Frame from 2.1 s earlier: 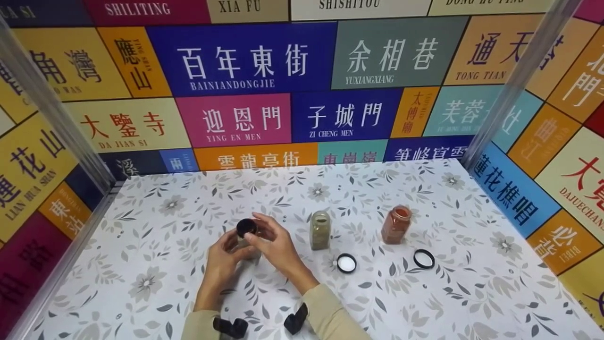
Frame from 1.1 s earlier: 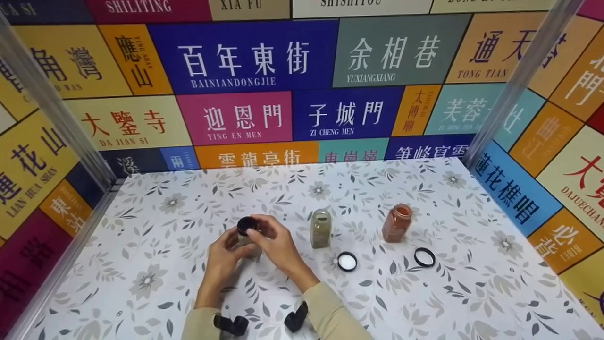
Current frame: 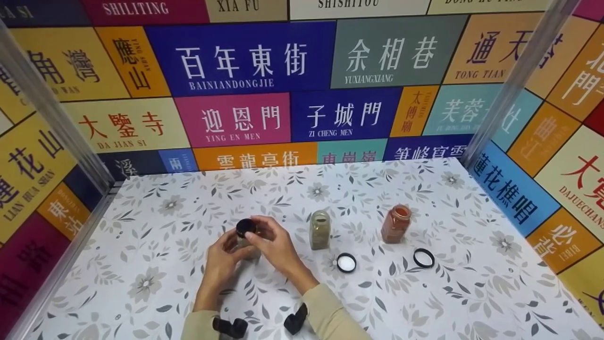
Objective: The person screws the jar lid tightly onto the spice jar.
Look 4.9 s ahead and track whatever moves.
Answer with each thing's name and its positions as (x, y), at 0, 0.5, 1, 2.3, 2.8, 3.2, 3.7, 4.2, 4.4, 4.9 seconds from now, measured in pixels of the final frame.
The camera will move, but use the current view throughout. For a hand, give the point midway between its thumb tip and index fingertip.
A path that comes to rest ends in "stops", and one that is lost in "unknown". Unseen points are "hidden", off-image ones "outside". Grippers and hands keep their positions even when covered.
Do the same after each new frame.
right hand: (256, 221) (255, 221) (255, 221) (253, 221) (252, 222) (250, 222) (250, 223) (252, 222) (256, 219) (267, 209)

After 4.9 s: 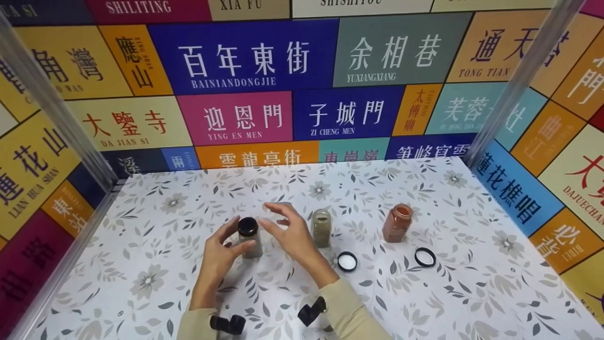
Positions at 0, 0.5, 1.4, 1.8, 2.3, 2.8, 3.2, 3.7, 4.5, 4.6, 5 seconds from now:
black jar lid: (346, 262) (346, 262) (346, 262) (346, 262) (346, 262) (346, 262) (346, 262) (348, 261) (351, 254) (350, 254) (348, 247)
left hand: (253, 224) (257, 217) (288, 215) (303, 218) (320, 222) (325, 221) stops
right hand: (268, 207) (288, 201) (333, 201) (345, 207) (353, 218) (354, 235) (352, 248) (352, 258) (353, 251) (353, 251) (352, 243)

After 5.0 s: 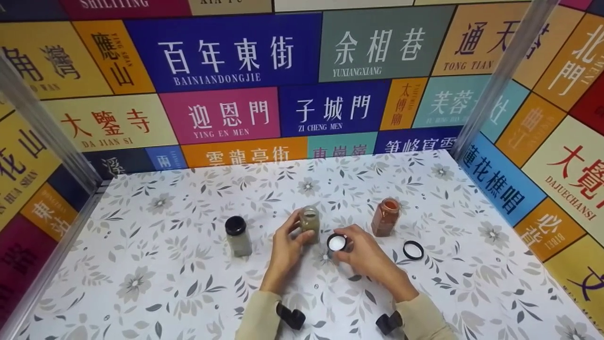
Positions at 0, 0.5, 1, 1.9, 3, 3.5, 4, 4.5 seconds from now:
black jar lid: (337, 243) (341, 234) (335, 225) (322, 212) (309, 210) stops
right hand: (340, 238) (342, 231) (337, 220) (326, 206) (311, 205) (311, 208) stops

